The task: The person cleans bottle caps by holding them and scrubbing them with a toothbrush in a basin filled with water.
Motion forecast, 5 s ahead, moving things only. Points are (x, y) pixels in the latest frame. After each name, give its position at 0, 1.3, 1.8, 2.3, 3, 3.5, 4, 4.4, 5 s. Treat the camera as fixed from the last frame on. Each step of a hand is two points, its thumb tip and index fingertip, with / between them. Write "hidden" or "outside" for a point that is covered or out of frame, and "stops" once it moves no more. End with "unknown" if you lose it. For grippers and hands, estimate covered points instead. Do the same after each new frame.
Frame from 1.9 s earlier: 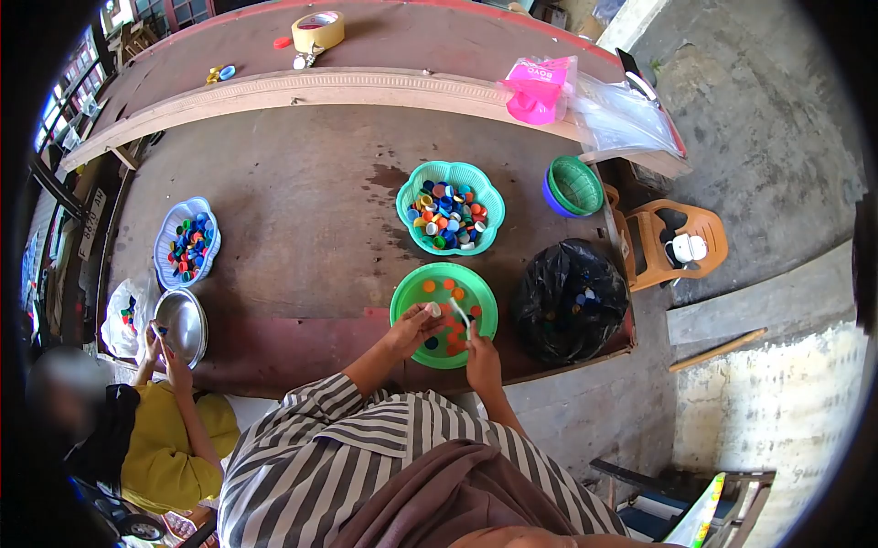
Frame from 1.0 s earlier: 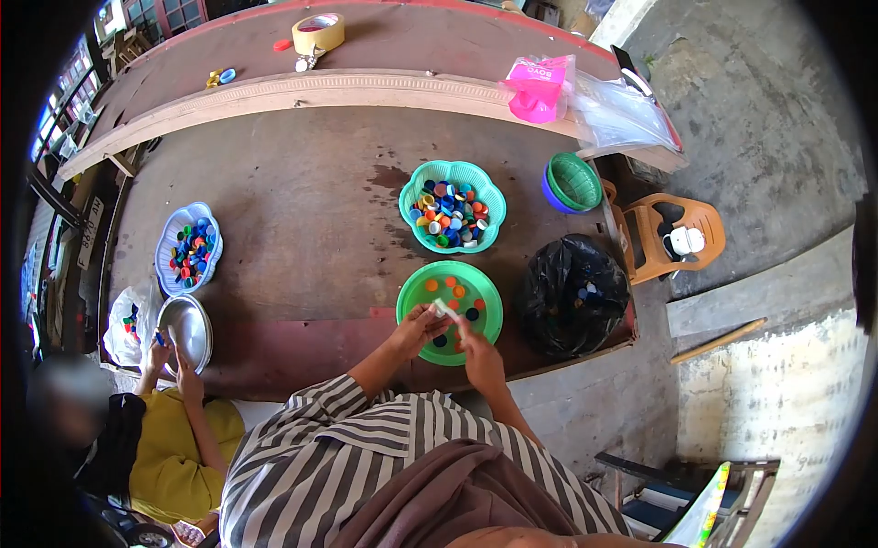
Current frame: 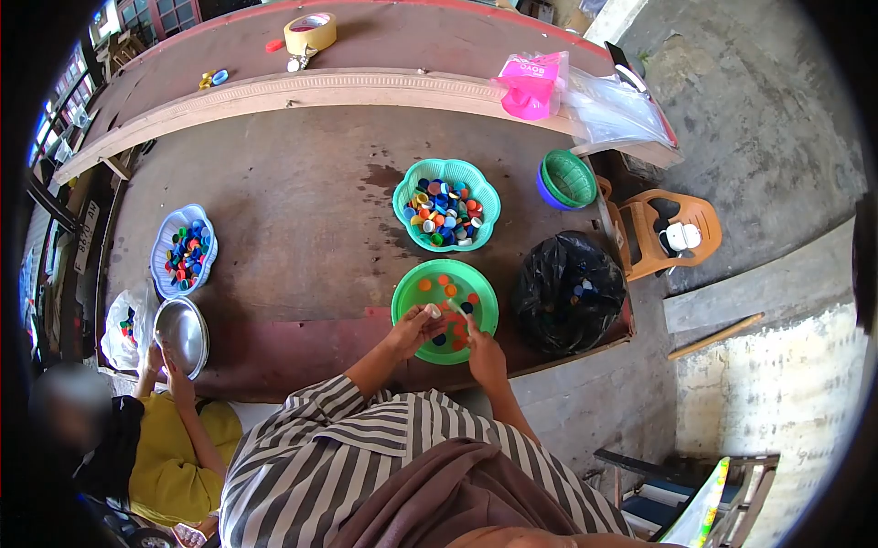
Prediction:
white and green toothbrush: (464, 315) (447, 317) (442, 318) (451, 312) (455, 318) (447, 321) (452, 314) (463, 315) (482, 317)
white bottle cap: (432, 311) (427, 306) (425, 306) (427, 308) (426, 310) (427, 309) (430, 307) (434, 315) (439, 234)
left hand: (428, 306)/(437, 310) (424, 300)/(435, 306) (421, 301)/(432, 307) (422, 304)/(434, 310) (423, 304)/(434, 310) (422, 303)/(434, 309) (436, 316)/(430, 304) (439, 321)/(436, 307) (443, 233)/(441, 216)
right hand: (471, 342)/(470, 315) (461, 343)/(456, 318) (455, 344)/(452, 318) (462, 343)/(463, 315) (465, 343)/(464, 319) (459, 347)/(455, 322) (464, 342)/(462, 314) (475, 342)/(473, 317) (493, 346)/(493, 323)

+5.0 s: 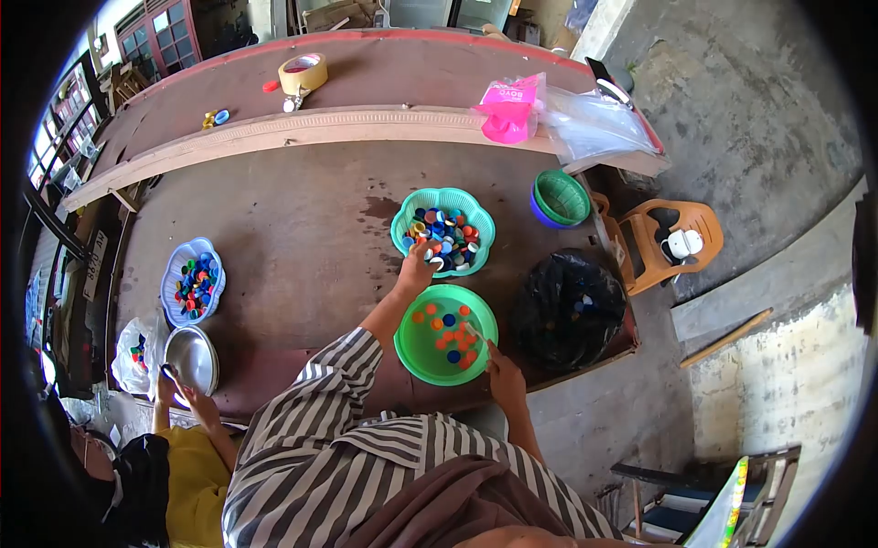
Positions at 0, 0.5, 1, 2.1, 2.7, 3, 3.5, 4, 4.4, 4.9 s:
white and green toothbrush: (480, 337) (470, 347) (461, 349) (456, 353) (451, 353) (454, 352) (462, 339) (469, 337) (450, 345) (459, 343)
left hand: (438, 259)/(436, 242) (418, 334)/(427, 323) (438, 339)/(440, 330) (434, 337)/(441, 337) (429, 331)/(438, 334) (430, 333)/(439, 335) (428, 327)/(433, 330) (440, 336)/(439, 331) stops
right hand: (493, 365)/(492, 343) (482, 372)/(482, 352) (472, 375)/(471, 353) (467, 383)/(466, 357) (462, 380)/(461, 357) (464, 377)/(462, 355) (473, 368)/(473, 345) stops

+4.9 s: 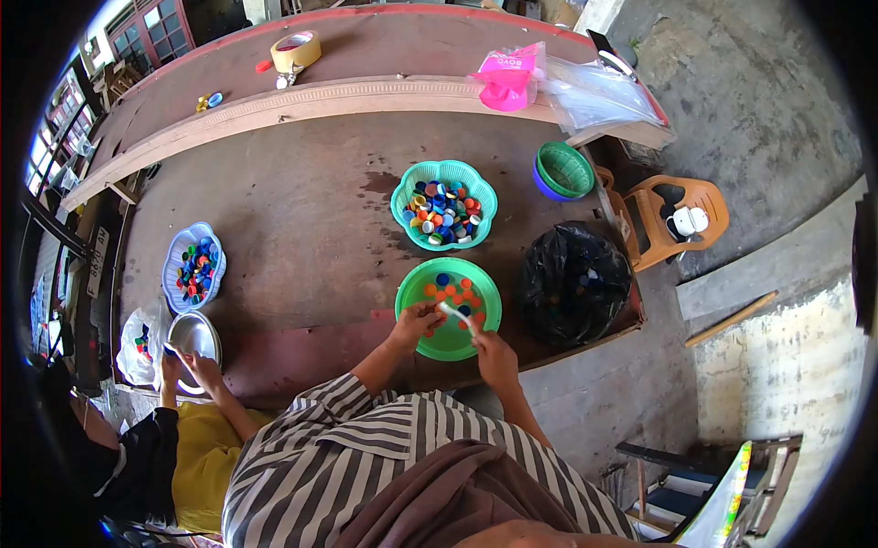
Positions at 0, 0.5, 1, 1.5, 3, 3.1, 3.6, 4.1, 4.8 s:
white and green toothbrush: (461, 316) (476, 311) (474, 314) (475, 319) (478, 312) (465, 314) (479, 307) (468, 312) (468, 307)
orange bottle cap: (432, 311) (429, 307) (436, 310) (441, 313) (442, 309) (443, 307) (445, 307) (451, 305) (446, 299)
left hand: (438, 313)/(442, 303) (443, 315)/(440, 305) (442, 313)/(439, 306) (439, 315)/(438, 307) (439, 303)/(445, 304) (437, 301)/(444, 302) (440, 299)/(447, 304) stops

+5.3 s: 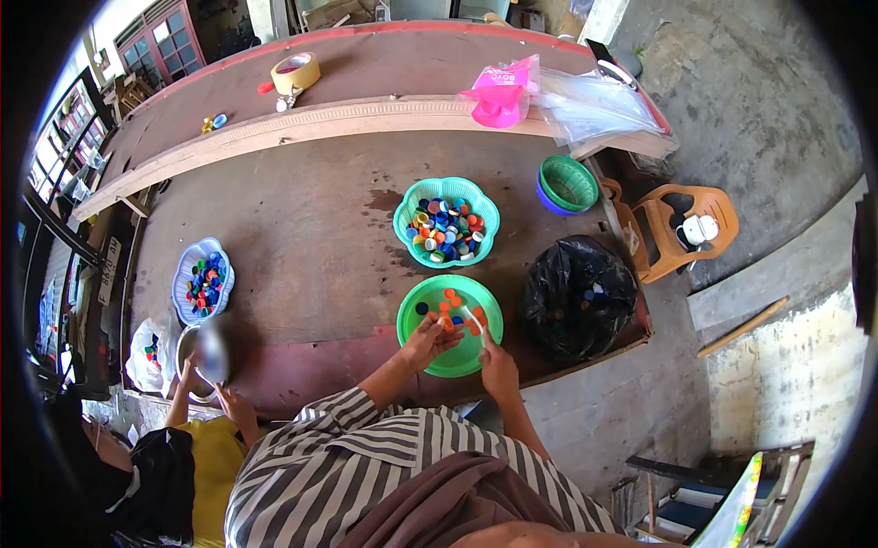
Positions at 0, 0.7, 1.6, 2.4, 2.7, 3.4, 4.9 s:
white and green toothbrush: (477, 323) (459, 336) (471, 334) (467, 331) (475, 324) (469, 325) (477, 315)
right hand: (482, 356)/(484, 330) (466, 363)/(468, 336) (479, 360)/(477, 335) (483, 353)/(487, 353) (486, 347)/(490, 349) (483, 349)/(487, 349) (489, 339)/(494, 342)

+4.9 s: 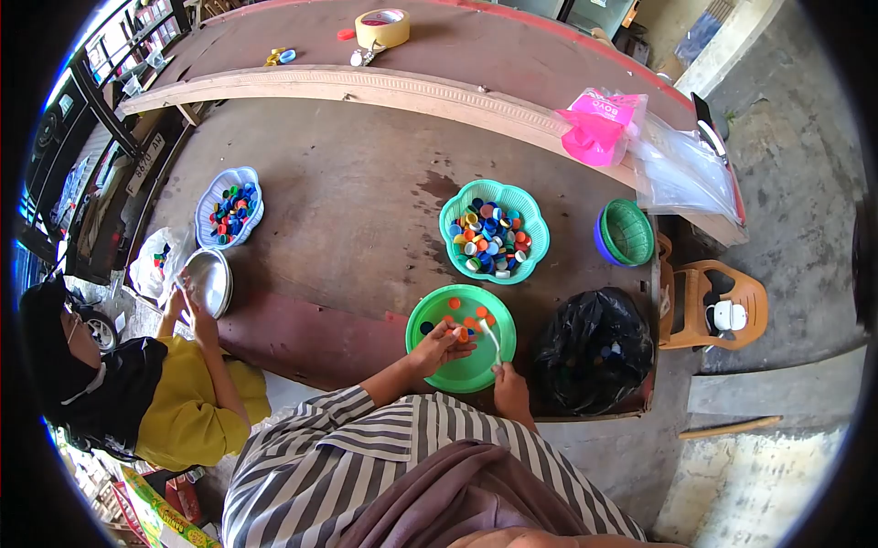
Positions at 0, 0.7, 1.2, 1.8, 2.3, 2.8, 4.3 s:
white and green toothbrush: (492, 338) (468, 354) (515, 342) (489, 331) (490, 340) (486, 347) (518, 329)
orange bottle cap: (461, 333) (448, 334) (488, 265) hidden hidden hidden hidden
orange bottle cap: hidden hidden hidden (459, 321) (445, 326) (444, 328) (520, 240)
left hand: (457, 328)/(463, 330) (452, 329)/(455, 329) (493, 272)/(498, 269) (456, 318)/(465, 318) (462, 338)/(460, 326) (460, 342)/(456, 328) (460, 307)/(465, 296)
right hand: (495, 367)/(499, 371) (479, 379)/(482, 380) (515, 365)/(516, 369) (491, 360)/(492, 365) (496, 363)/(499, 366) (490, 369)/(493, 369) (518, 352)/(519, 356)

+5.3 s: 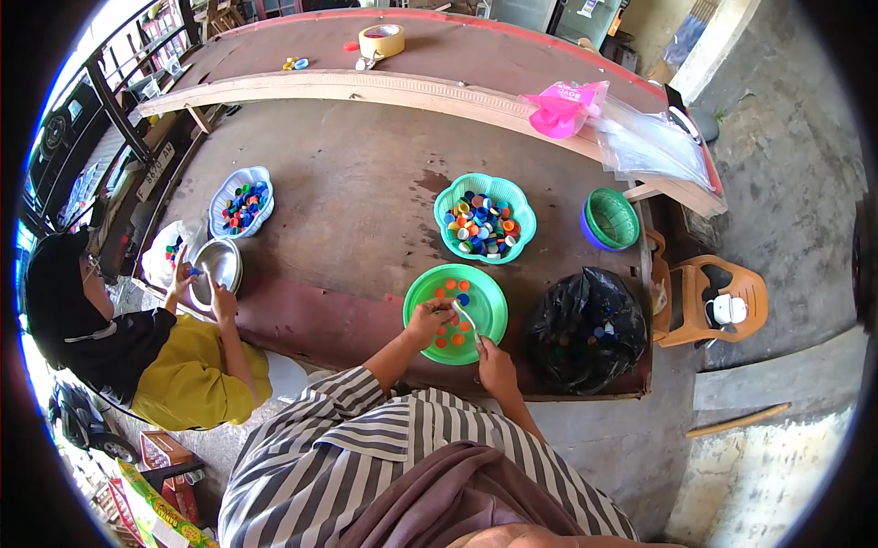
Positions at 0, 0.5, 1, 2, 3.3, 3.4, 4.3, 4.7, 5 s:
white and green toothbrush: (471, 321) (469, 322) (475, 330) (463, 325) (457, 312) (455, 312) (474, 317) (466, 312) (461, 323)
left hand: (453, 310)/(456, 303) (449, 315)/(455, 315) (445, 308)/(451, 308) (446, 302)/(454, 305) (439, 300)/(447, 303) (439, 297)/(445, 301) (444, 302)/(448, 303) (443, 309)/(443, 303) (446, 312)/(449, 305)
right hand: (479, 346)/(481, 340) (475, 346)/(477, 342) (475, 353)/(478, 347) (462, 349)/(465, 344) (460, 335)/(463, 331) (459, 334)/(463, 330) (476, 338)/(478, 332) (472, 336)/(473, 324) (472, 348)/(474, 336)

